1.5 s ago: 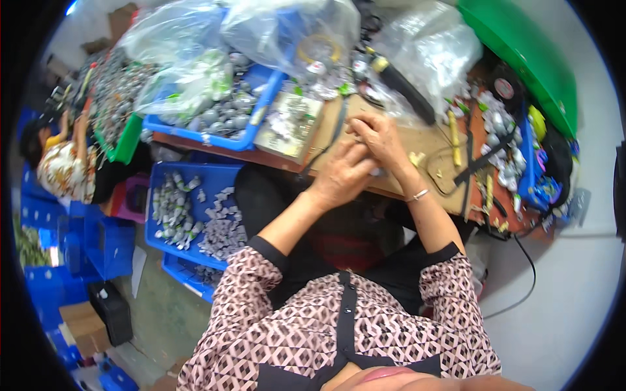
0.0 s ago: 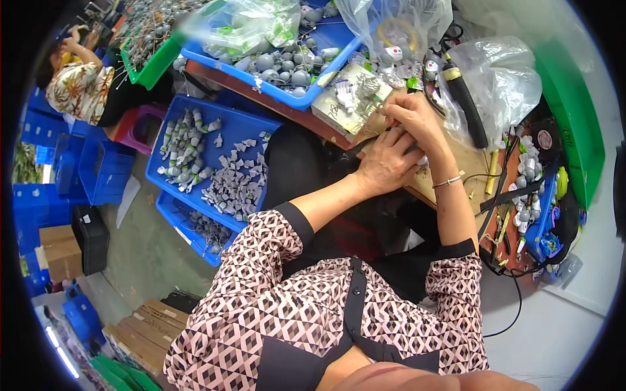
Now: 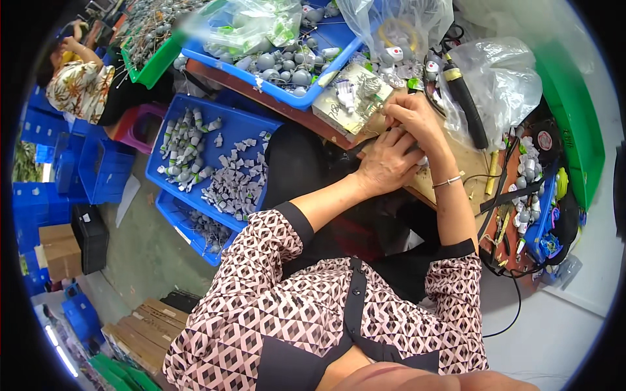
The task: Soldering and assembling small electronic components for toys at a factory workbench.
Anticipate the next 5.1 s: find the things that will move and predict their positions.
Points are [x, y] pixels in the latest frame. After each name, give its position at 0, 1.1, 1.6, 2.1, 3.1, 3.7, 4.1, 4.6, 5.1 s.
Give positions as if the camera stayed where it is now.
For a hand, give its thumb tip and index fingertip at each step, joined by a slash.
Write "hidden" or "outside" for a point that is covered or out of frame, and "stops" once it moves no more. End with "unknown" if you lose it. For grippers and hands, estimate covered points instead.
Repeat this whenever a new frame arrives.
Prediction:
grey and white toy figure with wires: [422, 161] [411, 152] [411, 152] [411, 152] [411, 152] [411, 145] stops
left hand: [415, 165]/[421, 151] [386, 123]/[390, 113] [385, 104]/[377, 102] [367, 84]/[373, 76] [369, 85]/[374, 74] [369, 83]/[367, 71] [370, 90]/[367, 77] [378, 92]/[373, 79] [380, 94]/[375, 78]
right hand: [386, 109]/[385, 116] [388, 103]/[389, 106] [389, 112]/[391, 110] [382, 107]/[384, 108] [407, 94]/[414, 94] [395, 173]/[415, 149] [397, 171]/[418, 149] [404, 167]/[422, 147] [404, 168]/[422, 147]

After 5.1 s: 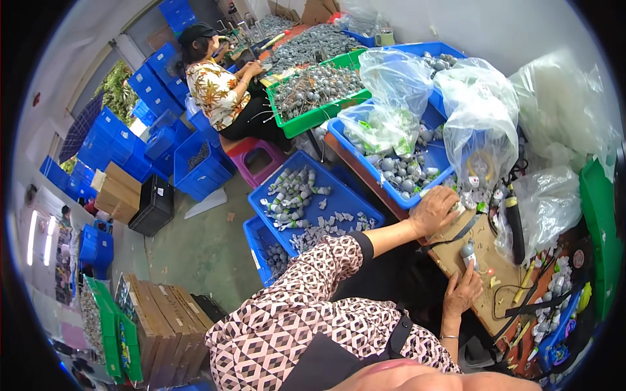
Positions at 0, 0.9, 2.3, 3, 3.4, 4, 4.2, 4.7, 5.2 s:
grey and white toy figure with wires: [469, 256] [460, 254] [468, 273] [465, 261] [463, 254] [481, 271] [479, 274] [475, 272] [466, 268]
left hand: [455, 213]/[455, 200] [442, 208]/[446, 192] [454, 271]/[470, 262] [455, 266]/[467, 257] [454, 260]/[470, 249] [495, 218]/[495, 227] [500, 226]/[496, 237] [496, 230]/[494, 238] [484, 248]/[487, 249]
right hand: [457, 274]/[474, 260] [441, 277]/[465, 257] [461, 280]/[470, 265] [444, 227]/[444, 232] [484, 264]/[471, 262] [490, 263]/[491, 250] [484, 265]/[485, 254] [481, 263]/[482, 254] [457, 258]/[481, 247]

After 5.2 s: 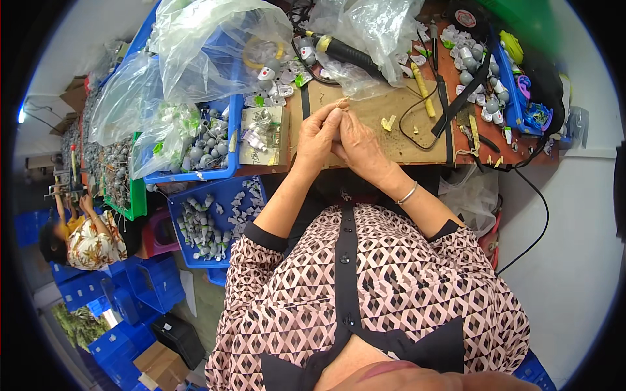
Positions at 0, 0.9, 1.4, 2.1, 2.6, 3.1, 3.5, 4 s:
grey and white toy figure with wires: [339, 147] [323, 155] [326, 157] [317, 144] [317, 136] [321, 139] [316, 145] [315, 146]
left hand: [338, 110]/[345, 104] [341, 114]/[346, 123] [342, 117]/[344, 121] [318, 104]/[323, 110] [315, 96]/[320, 96] [317, 101]/[321, 103] [319, 102]/[325, 108] [319, 104]/[324, 108]
right hand: [326, 142]/[336, 111] [357, 112]/[356, 109] [353, 112]/[352, 116] [513, 331]/[489, 327] [495, 323]/[481, 324] [452, 273]/[439, 259] [334, 93]/[337, 94] [328, 99]/[333, 102]

